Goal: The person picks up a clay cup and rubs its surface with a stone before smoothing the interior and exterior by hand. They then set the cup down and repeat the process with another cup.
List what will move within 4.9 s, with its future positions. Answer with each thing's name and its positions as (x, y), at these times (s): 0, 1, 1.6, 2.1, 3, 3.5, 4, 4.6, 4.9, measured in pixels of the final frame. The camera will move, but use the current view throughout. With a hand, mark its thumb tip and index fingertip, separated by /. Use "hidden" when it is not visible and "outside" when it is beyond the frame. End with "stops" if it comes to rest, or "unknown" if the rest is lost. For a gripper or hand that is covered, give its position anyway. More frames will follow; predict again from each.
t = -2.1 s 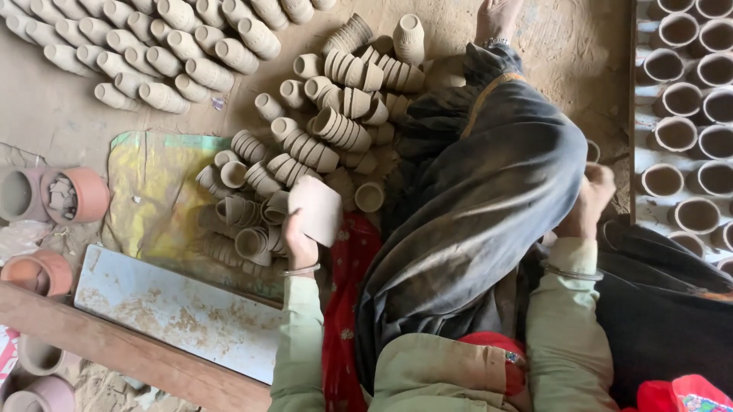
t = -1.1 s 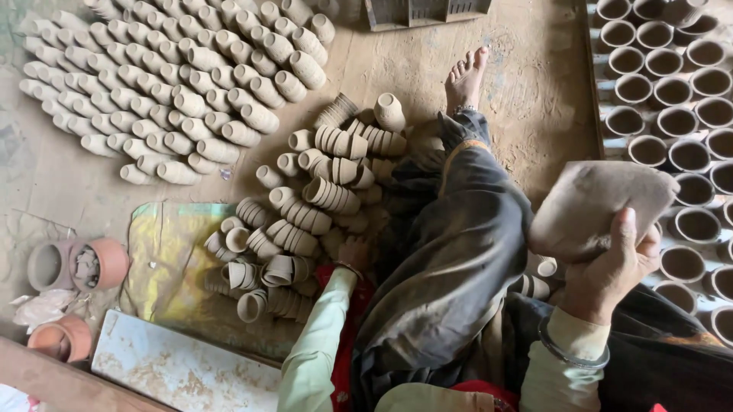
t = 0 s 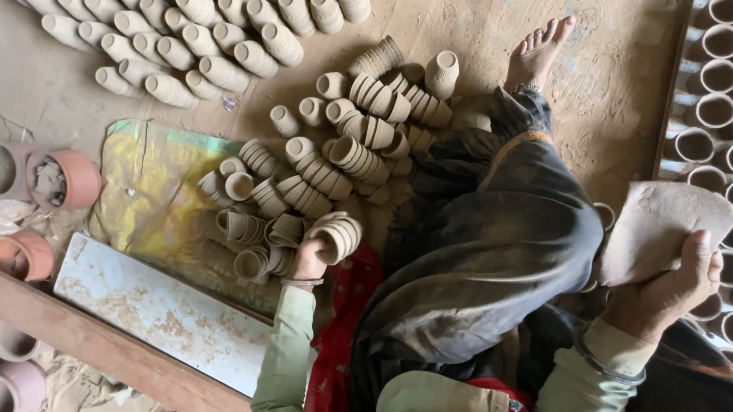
flat grey rubbing stone: (662, 231) (608, 233) (605, 223) (603, 222) (623, 181) (621, 152) (627, 90) (641, 93) (637, 98)
stack of nested clay cups: (337, 238) (374, 149) (403, 63) (396, 69) (438, 48) (479, 26) stops
small patterned clay cup: hidden hidden hidden hidden hidden hidden (501, 250) (495, 242) (526, 212)
left hand: (329, 244)/(345, 216) (364, 138)/(384, 119) (401, 54)/(405, 39) (393, 54)/(387, 42) (612, 178)/(633, 178) (653, 110)/(654, 109) (617, 55)/(633, 52) (633, 65)/(643, 55) (626, 68)/(641, 61)
right hand: (697, 243)/(685, 236) (649, 234)/(643, 233) (634, 224)/(632, 221) (631, 224)/(631, 221) (639, 214)/(642, 191) (599, 223)/(604, 218) (450, 234)/(454, 229) (496, 251)/(493, 248) (520, 223)/(518, 225)

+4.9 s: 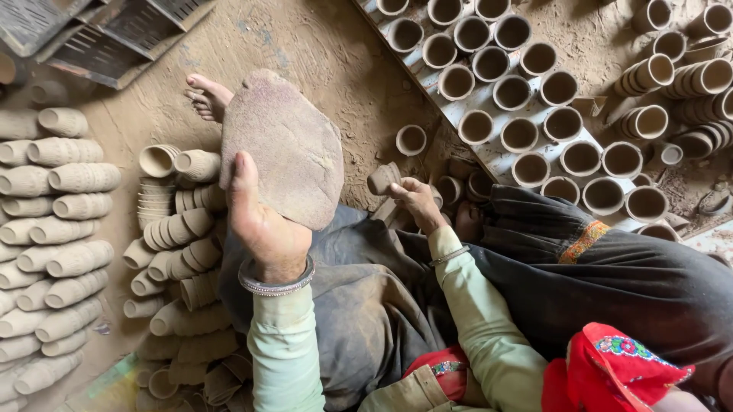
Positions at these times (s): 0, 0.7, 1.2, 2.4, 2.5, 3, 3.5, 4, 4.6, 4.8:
flat grey rubbing stone: (282, 149) (302, 148) (305, 152) (316, 282) (354, 280) (383, 264) (360, 237) (382, 261) (384, 271) (365, 236)
small patterned clay cup: (384, 179) (401, 149) (419, 198) hidden hidden hidden hidden hidden hidden hidden
left hand: (236, 159)/(255, 118) (256, 157)/(273, 114) (261, 158)/(278, 116) (380, 317)/(406, 280) (401, 294)/(411, 268) (402, 265)/(400, 233) (353, 212)/(363, 190) (408, 280)/(418, 245) (374, 247)/(377, 207) (373, 247)/(377, 210)
right hand: (388, 190)/(390, 191) (426, 152)/(402, 145) (444, 168)/(400, 174) (350, 230)/(334, 232) (348, 239)/(334, 237) (358, 246)/(351, 247) (361, 242)/(362, 238) (358, 261)/(346, 243) (357, 258)/(358, 255) (352, 263)/(357, 260)

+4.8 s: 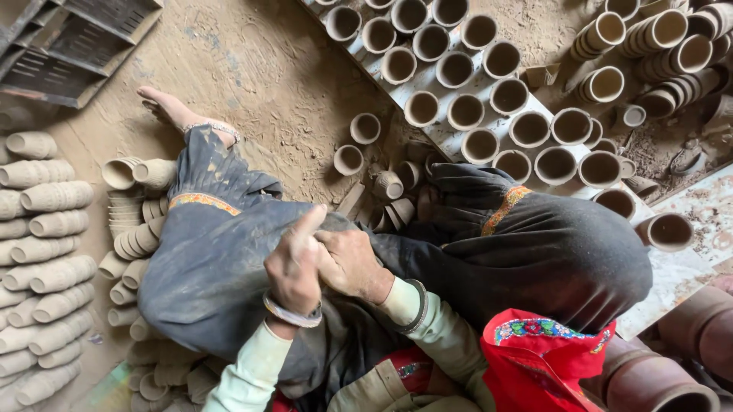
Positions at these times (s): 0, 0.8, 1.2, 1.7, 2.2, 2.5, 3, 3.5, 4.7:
flat grey rubbing stone: (305, 238) (303, 239) (325, 278) (295, 220) (310, 245) (280, 256) (277, 260) (319, 270) (335, 276)
small patterned clay cup: hidden hidden hidden hidden hidden (354, 237) (350, 228) (324, 236) (333, 244)
left hand: (312, 248)/(317, 212) (306, 240)/(307, 207) (364, 283)/(363, 242) (301, 225)/(310, 196) (300, 216)/(308, 198) (260, 223)/(274, 198) (349, 269)/(356, 241) (338, 267)/(325, 244) (346, 269)/(340, 250)
right hand: (311, 263)/(319, 259) (325, 242)/(320, 242) (328, 251)/(316, 244) (312, 266)/(315, 242) (317, 253)/(311, 249) (350, 200)/(322, 238) (352, 199)/(321, 221) (328, 225)/(317, 221) (340, 230)/(326, 228)

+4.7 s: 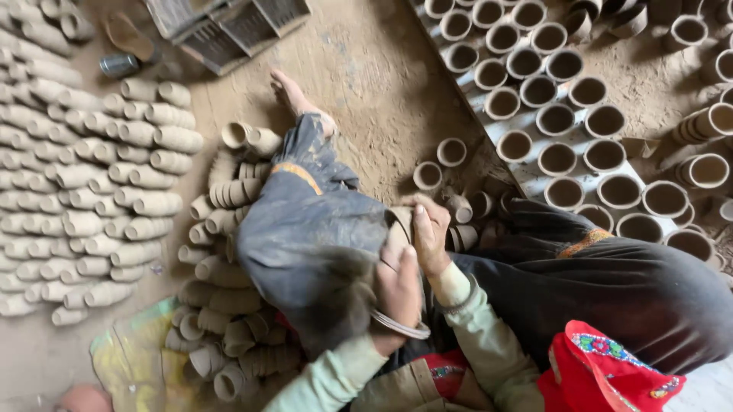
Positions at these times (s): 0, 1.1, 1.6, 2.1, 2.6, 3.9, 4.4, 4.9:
flat grey rubbing stone: (396, 252) (391, 251) (394, 246) (407, 260) (325, 258) (370, 248) (375, 240) (391, 225)
small patterned clay cup: (401, 223) (409, 217) (402, 228) (415, 218) (420, 213) (402, 219) (397, 233) hidden
left hand: (410, 247)/(406, 230) (410, 247)/(412, 220) (391, 250)/(389, 222) (413, 260)/(412, 234) (328, 263)/(319, 222) (378, 255)/(366, 220) (397, 252)/(376, 206) (415, 238)/(402, 197)
right hand: (412, 211)/(397, 208) (419, 203)/(396, 202) (404, 206)/(387, 211) (420, 199)/(403, 203) (420, 187)/(399, 198) (419, 187)/(381, 198) (410, 198)/(379, 215) (399, 217)/(384, 213)

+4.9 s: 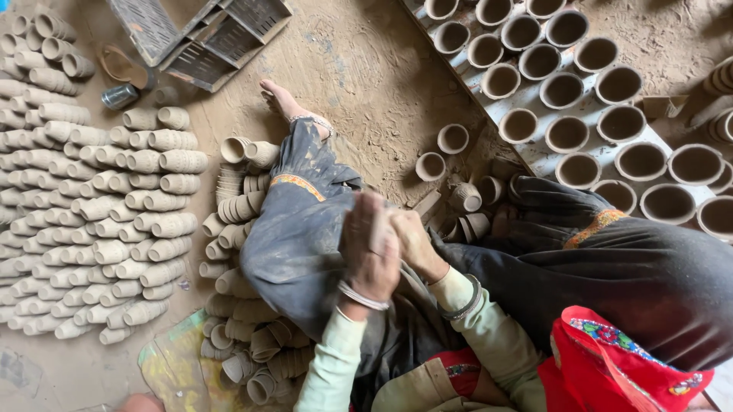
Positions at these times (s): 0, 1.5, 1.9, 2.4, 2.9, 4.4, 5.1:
flat grey rubbing stone: (376, 231) (293, 229) (346, 210) (336, 218) (315, 233) (358, 246) (385, 241)
small patterned clay cup: hidden (444, 187) (362, 223) (360, 229) (406, 216) (388, 199) (398, 200)
left hand: (400, 241)/(383, 202) (310, 232)/(314, 197) (320, 237)/(327, 210) (319, 244)/(324, 215) (300, 260)/(302, 227) (347, 269)/(349, 238) (396, 256)/(374, 217)
right hand: (386, 221)/(373, 218) (416, 179)/(438, 151) (376, 207)/(375, 194) (370, 219)/(374, 200) (423, 194)/(390, 189) (419, 193)/(389, 172) (414, 186)/(401, 170)

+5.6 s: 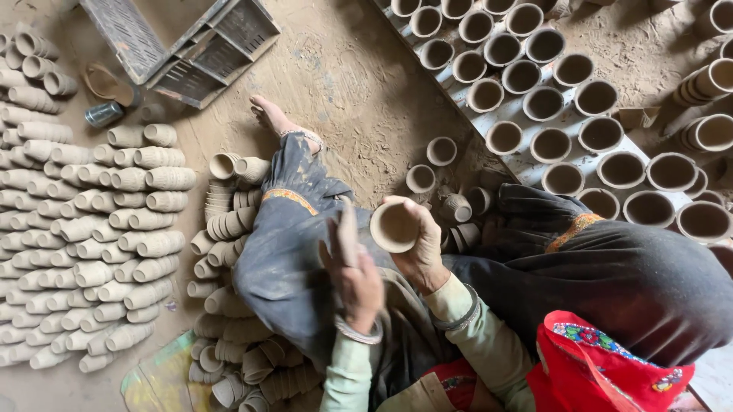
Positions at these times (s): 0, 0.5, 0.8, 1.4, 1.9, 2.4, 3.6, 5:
flat grey rubbing stone: (347, 238) (337, 254) (355, 250) (386, 252) (338, 257) (357, 259) (328, 260) (326, 242)
small patterned clay cup: (395, 227) (397, 226) (381, 235) hidden hidden hidden (364, 239) (377, 229)
left hand: (363, 243)/(353, 219) (339, 269)/(331, 244) (372, 263)/(348, 224) (392, 256)/(367, 220) (360, 258)/(335, 223) (379, 261)/(352, 223) (306, 269)/(319, 231) (318, 248)/(333, 218)
right hand: (409, 203)/(391, 196) (409, 199)/(381, 200) (398, 203)/(369, 214) (370, 230)/(360, 234) (382, 227)/(378, 237) (383, 218)/(371, 219) (391, 229)/(378, 228) (391, 246)/(385, 231)

